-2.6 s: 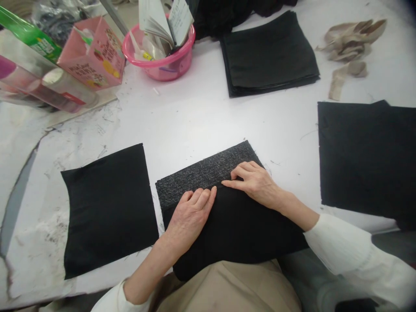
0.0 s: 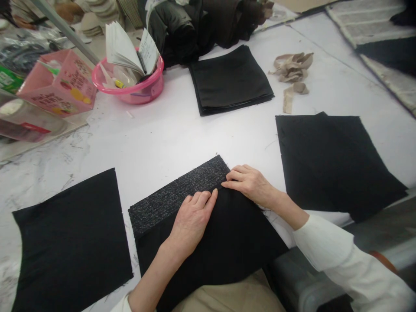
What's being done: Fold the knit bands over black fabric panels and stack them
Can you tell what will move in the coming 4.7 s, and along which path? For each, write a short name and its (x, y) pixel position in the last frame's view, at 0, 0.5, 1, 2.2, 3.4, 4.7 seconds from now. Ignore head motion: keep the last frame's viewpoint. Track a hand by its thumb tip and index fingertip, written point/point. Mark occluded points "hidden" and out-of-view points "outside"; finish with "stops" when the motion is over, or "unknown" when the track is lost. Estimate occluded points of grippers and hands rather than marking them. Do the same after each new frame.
black fabric panel: (208, 244) (207, 244) (206, 243) (204, 243) (203, 250) (199, 292)
left hand: (205, 207)/(217, 191) (210, 202)/(221, 187) (216, 199)/(226, 183) (219, 198)/(229, 182) (168, 237)/(175, 219) (166, 254)/(161, 233)
right hand: (231, 186)/(224, 185) (235, 184)/(228, 183) (236, 184)/(228, 183) (240, 183)/(230, 180) (243, 186)/(231, 180) (201, 242)/(208, 238)

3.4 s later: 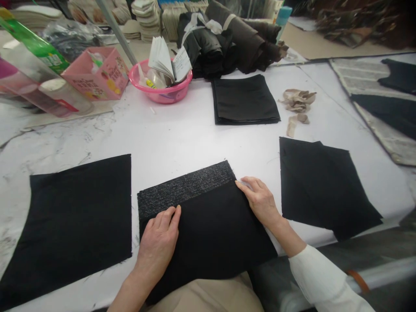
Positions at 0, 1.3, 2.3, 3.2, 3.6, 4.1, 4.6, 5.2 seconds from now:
black fabric panel: (203, 241) (200, 270) hidden (35, 231) (65, 234) outside (87, 223) (89, 224)
left hand: (172, 225)/(181, 209) (174, 235)/(174, 215) unknown
right hand: (245, 191)/(235, 184) (208, 228)/(212, 227) (216, 203)/(227, 201) (204, 205)/(202, 193) stops

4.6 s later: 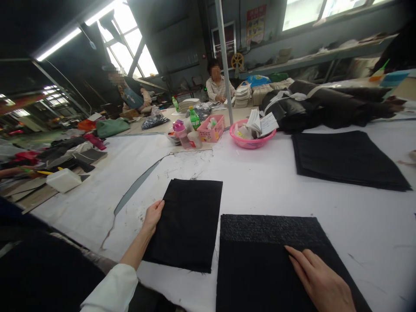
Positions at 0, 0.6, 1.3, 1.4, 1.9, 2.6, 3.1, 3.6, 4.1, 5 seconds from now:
left hand: (168, 201)/(168, 201) (160, 200)/(162, 199) (158, 203)/(159, 202) (159, 203)/(159, 202) (161, 203)/(161, 203) (160, 203)/(161, 203) (164, 195)/(165, 195) (160, 184)/(161, 183) (164, 200)/(164, 200) (161, 203)/(161, 202)

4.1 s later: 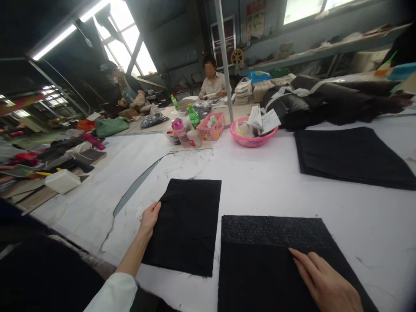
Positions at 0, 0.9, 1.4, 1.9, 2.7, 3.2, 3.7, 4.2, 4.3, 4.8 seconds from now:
black fabric panel: (281, 283) (281, 283) (281, 283) (281, 283) (281, 283) (281, 283) (281, 283) outside outside (278, 300)
right hand: (300, 267)/(294, 249) (300, 268)/(294, 249) (298, 264)/(292, 248) (297, 263)/(292, 246) (297, 264)/(291, 248) (301, 268)/(295, 259) outside/(319, 305) (250, 267)/(249, 260) (250, 266)/(250, 263) (251, 267)/(250, 269)

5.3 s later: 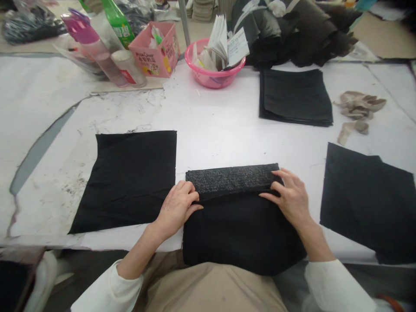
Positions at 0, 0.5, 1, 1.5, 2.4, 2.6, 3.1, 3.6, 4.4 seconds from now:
black fabric panel: (239, 229) (240, 226) (237, 222) (236, 217) (236, 214) (236, 215) (238, 217) (240, 221) (243, 221)
left hand: (202, 206)/(196, 205) (202, 206)/(196, 202) (193, 202)/(185, 195) (189, 198)/(192, 198) (188, 201)/(194, 198) (189, 201)/(194, 198) (189, 203)/(193, 198) (190, 207)/(196, 197) (194, 209)/(203, 197)
right hand: (263, 193)/(274, 193) (210, 202)/(207, 194) (208, 200)/(206, 195) (211, 196)/(203, 194) (210, 197)/(202, 195) (209, 198)/(202, 195) (208, 198)/(199, 195) (207, 199)/(199, 195) (219, 197)/(210, 194)

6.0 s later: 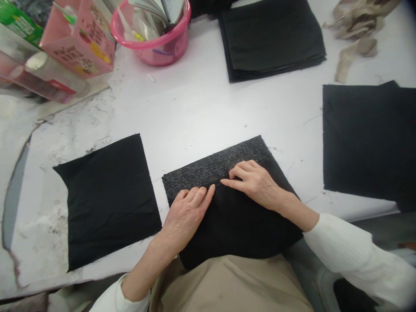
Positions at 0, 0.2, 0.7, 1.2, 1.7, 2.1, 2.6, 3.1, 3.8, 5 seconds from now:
left hand: (200, 202)/(214, 187) (204, 200)/(217, 185) (210, 196)/(225, 182) (218, 192)/(232, 178) (226, 189)/(241, 175) (231, 185)/(247, 173) (239, 183)/(256, 170) (245, 180)/(260, 168) (255, 176)/(268, 166) (258, 175)/(275, 161)
right hand: (233, 182)/(223, 181) (238, 181)/(229, 179) (247, 177)/(239, 176) (255, 174)/(245, 173) (265, 169)/(255, 168) (272, 166)/(261, 165) (277, 165)/(264, 162) (282, 162)/(271, 161) (283, 163)/(273, 161) (288, 164)/(278, 161)

